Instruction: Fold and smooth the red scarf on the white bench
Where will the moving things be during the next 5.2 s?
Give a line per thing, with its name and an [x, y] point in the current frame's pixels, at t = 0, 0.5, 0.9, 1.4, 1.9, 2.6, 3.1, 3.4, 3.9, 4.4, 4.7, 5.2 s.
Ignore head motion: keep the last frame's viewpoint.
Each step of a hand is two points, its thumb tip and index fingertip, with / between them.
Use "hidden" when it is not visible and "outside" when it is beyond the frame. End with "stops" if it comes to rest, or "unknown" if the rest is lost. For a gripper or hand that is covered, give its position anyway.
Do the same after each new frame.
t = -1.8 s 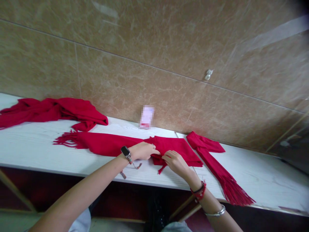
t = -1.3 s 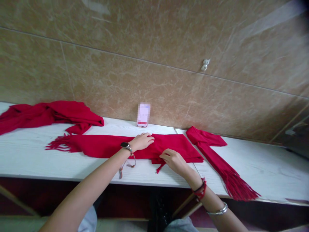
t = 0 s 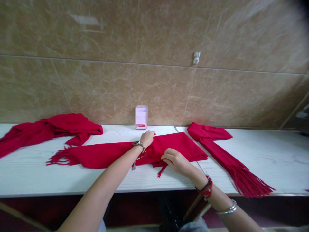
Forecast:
left hand: [154, 136]/[156, 135] [157, 144]/[161, 139] [149, 143]/[151, 141] [152, 140]/[151, 138] [154, 139]/[153, 139] [164, 139]/[165, 137] [167, 147]/[169, 147] [165, 149]/[166, 148] [164, 151]/[164, 150] [165, 152]/[166, 150] stops
right hand: [163, 159]/[161, 162] [164, 163]/[161, 165] [164, 163]/[161, 165] [163, 162]/[160, 166] [163, 161]/[161, 164] [165, 155]/[162, 152] [175, 148]/[171, 143] [173, 141]/[169, 140] [167, 137]/[165, 136] [165, 135]/[164, 134] [161, 136]/[159, 136] [159, 139]/[156, 137]

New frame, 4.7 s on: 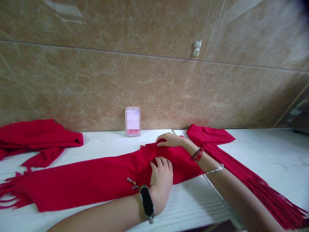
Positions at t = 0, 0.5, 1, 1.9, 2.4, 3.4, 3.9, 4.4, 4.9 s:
red fringed scarf: [125, 175] [124, 175] [124, 175] [125, 173] [126, 173] [123, 172] [121, 171] [116, 172] [115, 171]
left hand: [165, 168]/[166, 161] [166, 169]/[166, 164] [165, 168]/[165, 159] [170, 167]/[169, 155] [169, 167]/[168, 155] [144, 150]/[142, 144] [141, 148]/[142, 142] [144, 153]/[145, 144] [162, 178]/[161, 164]
right hand: [158, 145]/[156, 145] [155, 149]/[152, 147] [151, 143]/[149, 144] [165, 138]/[163, 139] [180, 140]/[176, 138] [169, 164]/[163, 152] [165, 170]/[158, 158] [166, 183]/[157, 169] [178, 160]/[171, 160]

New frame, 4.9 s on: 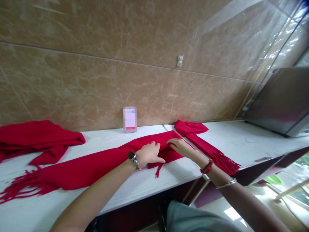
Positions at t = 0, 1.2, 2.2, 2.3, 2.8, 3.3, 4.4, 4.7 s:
red fringed scarf: [123, 159] [137, 147] [144, 155] stops
left hand: [160, 159]/[158, 150] [127, 150]/[132, 139] [117, 164]/[136, 165] [115, 167]/[133, 168] [144, 138]/[142, 136] [162, 147]/[163, 140] [153, 143]/[149, 143] [143, 143]/[144, 142]
right hand: [170, 145]/[166, 147] [179, 149]/[168, 145] [180, 149]/[171, 148] [180, 152]/[171, 151] [185, 151]/[170, 146] [193, 151]/[176, 146] [166, 139]/[165, 134] [166, 139]/[165, 133]

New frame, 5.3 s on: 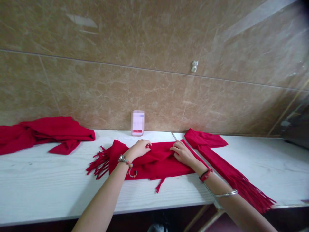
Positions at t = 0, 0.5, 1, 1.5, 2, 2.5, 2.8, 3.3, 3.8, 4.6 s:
red fringed scarf: [146, 161] [147, 162] [149, 162] [148, 163] [149, 163] [148, 161] [148, 161] [143, 161] [136, 157] [138, 158]
left hand: [151, 150]/[153, 149] [160, 170]/[163, 150] [155, 146]/[160, 144] [155, 148]/[159, 149] [151, 148]/[152, 144] [148, 154]/[150, 146] [147, 151]/[149, 148] [120, 148]/[120, 147] [108, 130]/[107, 129] [145, 172]/[150, 175]
right hand: [176, 152]/[170, 153] [179, 155]/[168, 151] [180, 151]/[172, 146] [179, 151]/[172, 148] [175, 148]/[173, 148] [173, 147]/[172, 138] [172, 148]/[170, 140] [171, 148]/[169, 144] [172, 148]/[169, 143] [174, 148]/[169, 147]

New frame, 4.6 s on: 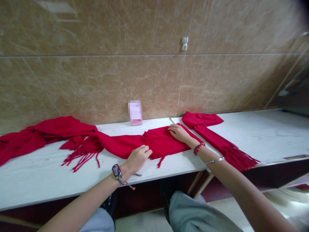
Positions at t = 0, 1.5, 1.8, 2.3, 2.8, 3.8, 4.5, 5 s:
left hand: [146, 153]/[151, 155] [151, 155]/[157, 154] [149, 150]/[155, 151] [147, 155]/[158, 155] [155, 161]/[160, 157] [160, 170]/[162, 156] [161, 172]/[162, 156] [161, 174]/[163, 154]
right hand: [170, 131]/[167, 130] [168, 149]/[166, 151] [169, 148]/[168, 150] [172, 148]/[169, 151] [171, 146]/[165, 138] [154, 128]/[153, 129] [151, 129]/[150, 131] [149, 129]/[146, 128]

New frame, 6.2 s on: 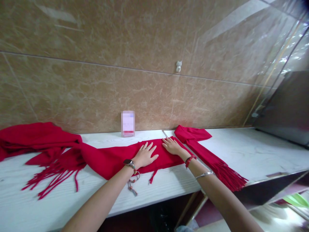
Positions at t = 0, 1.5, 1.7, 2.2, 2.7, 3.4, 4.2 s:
left hand: [158, 156]/[156, 147] [145, 164]/[151, 162] [147, 157]/[150, 158] [149, 160]/[151, 157] [148, 163]/[149, 162] [138, 171]/[144, 169] [152, 180]/[148, 158]
right hand: [164, 146]/[161, 144] [164, 170]/[156, 156] [163, 160]/[157, 157] [161, 156]/[160, 155] [157, 160]/[156, 159] [163, 170]/[156, 167] [164, 158]/[162, 151]

